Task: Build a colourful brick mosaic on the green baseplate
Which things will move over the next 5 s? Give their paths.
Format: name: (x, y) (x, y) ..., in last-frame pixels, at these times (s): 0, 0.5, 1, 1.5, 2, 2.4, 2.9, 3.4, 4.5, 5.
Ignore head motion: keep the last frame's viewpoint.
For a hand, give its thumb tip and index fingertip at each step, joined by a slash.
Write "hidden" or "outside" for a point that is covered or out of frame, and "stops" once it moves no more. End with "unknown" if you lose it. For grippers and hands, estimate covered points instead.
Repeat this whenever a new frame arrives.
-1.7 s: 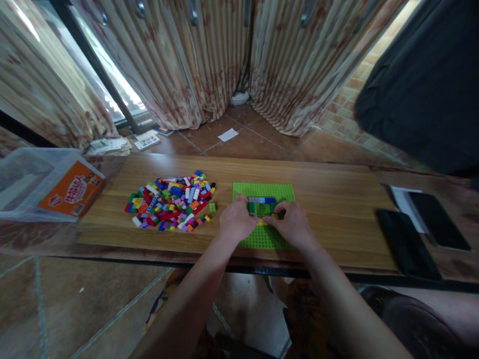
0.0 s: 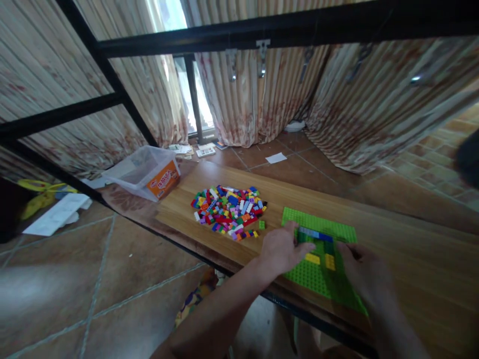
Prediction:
small purple brick: hidden hidden hidden (317, 236) (333, 249) (329, 259) (325, 257) stops
left hand: (314, 246)/(298, 229) (249, 204)/(252, 201) (255, 200)/(252, 198) (312, 229)/(315, 230) (327, 242)/(328, 248) (312, 240)/(317, 240) (313, 246)/(318, 244) (312, 247)/(318, 244) (320, 260)/(330, 248) (317, 260)/(329, 249)
right hand: (340, 244)/(338, 252) (336, 243)/(335, 253) (336, 242)/(333, 251) (337, 242)/(331, 240) (331, 252)/(326, 248) (325, 261)/(322, 258) (323, 259)/(321, 256) (323, 262)/(321, 257) (329, 259)/(327, 260) (330, 260)/(327, 259)

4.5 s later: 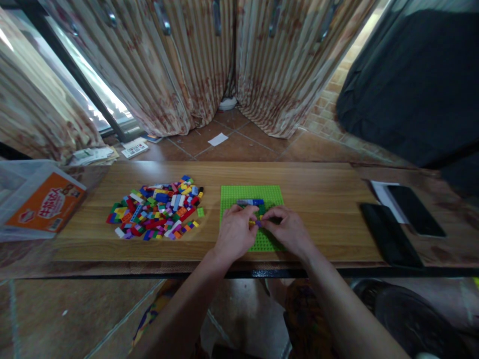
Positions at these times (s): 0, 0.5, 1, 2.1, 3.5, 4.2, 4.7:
left hand: (255, 225)/(260, 211) (254, 226)/(261, 212) (254, 226)/(260, 212) (242, 222)/(239, 212) (242, 226)/(241, 213) (161, 201)/(155, 193) (157, 203)/(153, 191)
right hand: (262, 221)/(261, 222) (263, 221)/(261, 222) (262, 221)/(261, 222) (256, 220)/(256, 221) (256, 221)/(258, 221) (256, 217)/(259, 218) (252, 216)/(256, 217)

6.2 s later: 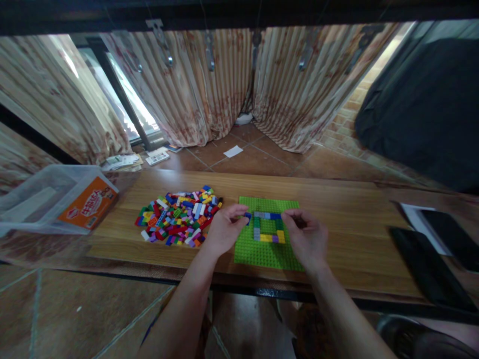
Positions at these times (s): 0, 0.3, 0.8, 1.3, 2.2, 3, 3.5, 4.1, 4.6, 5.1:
dark blue brick: (247, 216) (258, 219) (268, 226) (266, 225) (262, 229) stops
left hand: (248, 220)/(250, 211) (255, 223)/(259, 213) (263, 228)/(271, 218) (260, 228)/(267, 217) (256, 227)/(263, 220) (257, 227)/(251, 210) (259, 225)/(250, 209) (260, 227)/(249, 207) (261, 225)/(251, 211) (261, 233)/(251, 211)
right hand: (284, 214)/(283, 216) (282, 214)/(278, 217) (270, 223)/(265, 224) (270, 226)/(266, 221) (267, 226)/(258, 224) (270, 224)/(264, 220) (281, 220)/(274, 218) stops

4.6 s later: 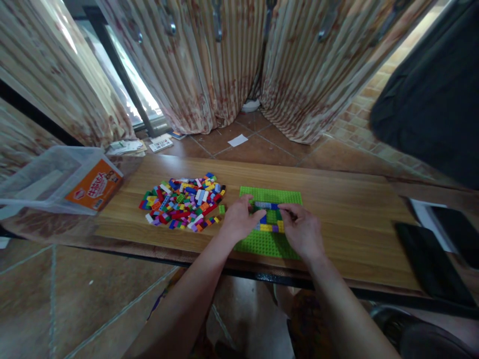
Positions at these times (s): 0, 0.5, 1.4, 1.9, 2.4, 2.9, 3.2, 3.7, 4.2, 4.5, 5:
dark blue brick: hidden hidden hidden hidden hidden hidden (173, 187) (237, 191) (267, 205) stops
left hand: (263, 213)/(253, 199) (263, 221)/(253, 200) (235, 203)/(235, 196) (197, 207)/(199, 198) (188, 198)/(191, 191) (167, 192)/(166, 179) (170, 192)/(169, 179) (238, 197)/(239, 181) (265, 209)/(270, 194) (265, 207)/(270, 195) (267, 207)/(272, 201)
right hand: (283, 211)/(276, 208) (282, 212)/(276, 210) (277, 210)/(274, 209) (276, 210)/(273, 209) (276, 211)/(274, 210) (271, 214)/(270, 212) (271, 213)/(269, 212) (277, 206)/(273, 205) (273, 212)/(266, 201) (271, 210)/(265, 207) (265, 214)/(263, 208)

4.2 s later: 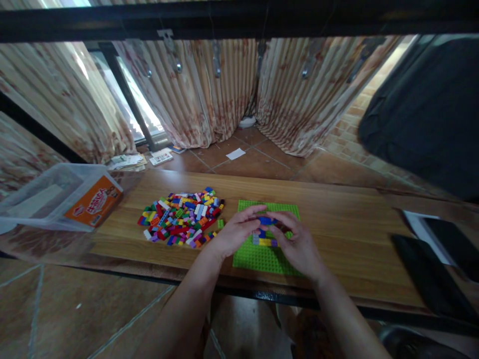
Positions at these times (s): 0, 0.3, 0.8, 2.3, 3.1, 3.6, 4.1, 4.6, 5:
dark blue brick: (266, 220) (266, 221) (263, 223) (220, 228) stops
multicoloured clump of joined bricks: hidden hidden hidden (146, 218) (150, 213) (155, 215) (152, 207) (206, 209) (224, 216)
small cream brick: hidden hidden hidden hidden hidden hidden hidden (205, 207) (219, 213)
small yellow brick: hidden hidden hidden hidden hidden hidden hidden (208, 208) (222, 214)
right hand: (272, 227)/(265, 216) (270, 225)/(264, 222) (264, 229)/(262, 223) (221, 235)/(227, 228) (223, 232)/(226, 228) (224, 231)/(225, 228) (225, 230)/(225, 227) (219, 228)/(227, 206) (223, 227)/(230, 204)

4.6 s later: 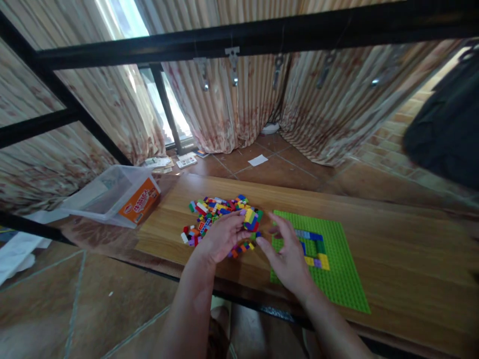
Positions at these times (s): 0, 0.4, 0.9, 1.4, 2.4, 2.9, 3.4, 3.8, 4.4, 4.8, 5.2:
multicoloured clump of joined bricks: (251, 218) (268, 228) (273, 229) (274, 228) (275, 230) (276, 226) (276, 227) (275, 227) (277, 229) (274, 231) (271, 233)
small cream brick: (247, 215) (261, 223) (267, 227) (251, 219) hidden hidden hidden hidden hidden hidden hidden
small yellow brick: (250, 216) (264, 224) (270, 228) (268, 225) (266, 225) hidden hidden hidden hidden hidden hidden
left hand: (248, 218)/(250, 217) (261, 221)/(260, 224) (271, 223)/(268, 229) (252, 219)/(254, 225) (271, 223)/(273, 227) (270, 220)/(269, 227) (272, 232)/(271, 233) (275, 232)/(271, 238) (244, 216)/(244, 215) (226, 215)/(229, 211) (233, 211)/(233, 209)
right hand: (260, 239)/(267, 216) (264, 238)/(271, 214) (276, 227)/(275, 225) (276, 228)/(276, 226) (277, 231)/(278, 227) (279, 227)/(279, 227) (280, 228)/(280, 228) (276, 230)/(278, 229) (280, 230)/(282, 230) (277, 231)/(280, 232) (274, 233)/(276, 232)

